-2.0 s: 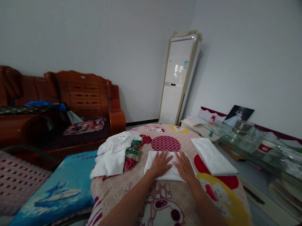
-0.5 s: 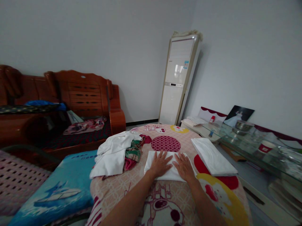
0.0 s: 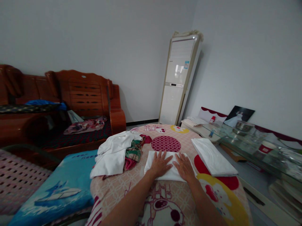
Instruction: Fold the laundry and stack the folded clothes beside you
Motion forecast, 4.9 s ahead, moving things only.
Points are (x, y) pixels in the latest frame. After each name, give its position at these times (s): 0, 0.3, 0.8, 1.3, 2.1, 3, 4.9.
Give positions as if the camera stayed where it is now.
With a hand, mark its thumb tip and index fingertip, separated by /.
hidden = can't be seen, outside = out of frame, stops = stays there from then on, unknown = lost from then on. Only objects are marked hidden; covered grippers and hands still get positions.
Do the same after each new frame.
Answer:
folded white garment: (171, 166) (171, 166) (171, 166) (171, 166) (171, 166) (170, 166) (214, 154)
right hand: (174, 163)/(175, 154) (174, 162)/(177, 152) (174, 163)/(175, 155) (174, 163)/(175, 154) (191, 156)/(189, 155) (186, 159)/(188, 161) (227, 164)/(227, 167)

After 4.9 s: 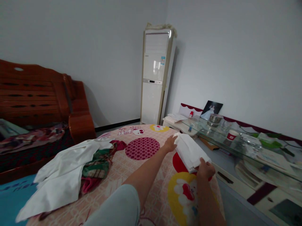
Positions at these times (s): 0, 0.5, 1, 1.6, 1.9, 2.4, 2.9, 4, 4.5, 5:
white printed T-shirt: (64, 175) (64, 175) (64, 175) (63, 177) (113, 176) (125, 178) (135, 173) (136, 172) (148, 167) (149, 167)
left hand: (176, 145)/(178, 137) (139, 166)/(143, 159) (105, 159)/(110, 150) (104, 156)/(107, 155) (151, 172)/(153, 173) (125, 162)/(128, 154) (109, 155)/(110, 157) (108, 156)/(107, 151) (123, 162)/(125, 153) (120, 161)/(125, 160)
right hand: (203, 158)/(203, 161) (185, 155)/(185, 155) (161, 167)/(160, 163) (160, 167)/(159, 164) (159, 165)/(156, 167) (155, 170)/(155, 170) (181, 164)/(183, 163) (139, 187)/(131, 182) (169, 167)/(164, 167) (168, 167)/(164, 165)

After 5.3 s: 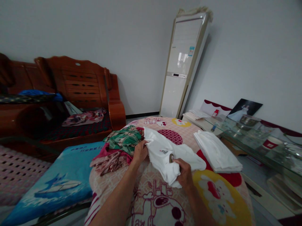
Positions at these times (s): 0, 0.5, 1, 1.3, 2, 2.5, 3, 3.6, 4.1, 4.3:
left hand: (145, 147)/(149, 144) (134, 142)/(138, 138) (132, 143)/(136, 140) (132, 143)/(136, 139) (132, 143)/(136, 140) (140, 140)/(142, 139) (144, 141)/(145, 142) stops
right hand: (175, 168)/(172, 165) (168, 173)/(165, 170) (169, 172)/(165, 173) (169, 172)/(165, 173) (169, 172)/(165, 173) (184, 164)/(184, 157) (187, 164)/(187, 158) stops

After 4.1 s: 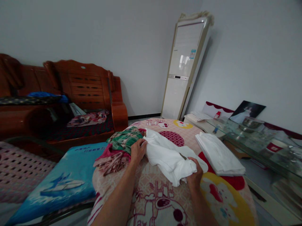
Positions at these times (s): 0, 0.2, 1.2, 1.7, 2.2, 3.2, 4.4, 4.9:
white printed T-shirt: (170, 158) (170, 157) (173, 155) (175, 156) (172, 156) (174, 180) (167, 148) (166, 148)
left hand: (146, 142)/(147, 143) (146, 142)/(146, 143) (139, 138)/(139, 135) (152, 150)/(148, 136) (153, 157)/(151, 140) (147, 160)/(152, 147) (144, 164)/(148, 156) (144, 148)/(144, 151)

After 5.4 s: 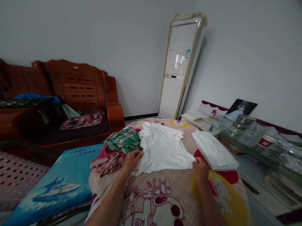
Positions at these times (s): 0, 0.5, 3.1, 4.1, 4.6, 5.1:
white printed T-shirt: (162, 149) (163, 153) (167, 158) (169, 159) (168, 159) hidden
left hand: (143, 153)/(142, 157) (142, 151)/(138, 155) (184, 181)/(189, 172) (164, 154)/(166, 154) (140, 131)/(140, 133) unknown
right hand: (195, 161)/(194, 158) (195, 161)/(195, 157) (191, 133)/(189, 132) (172, 156)/(171, 152) stops

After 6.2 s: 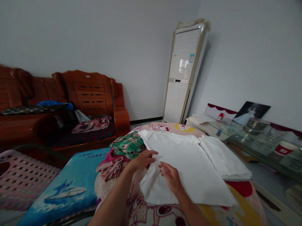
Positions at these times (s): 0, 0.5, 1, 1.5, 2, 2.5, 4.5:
left hand: (156, 161)/(158, 156) (149, 148)/(148, 141) unknown
right hand: (162, 169)/(159, 164) (164, 172)/(164, 163) (170, 172)/(165, 172) (173, 174)/(173, 168) (176, 182)/(173, 165) (176, 184)/(171, 170) (217, 176)/(215, 176)

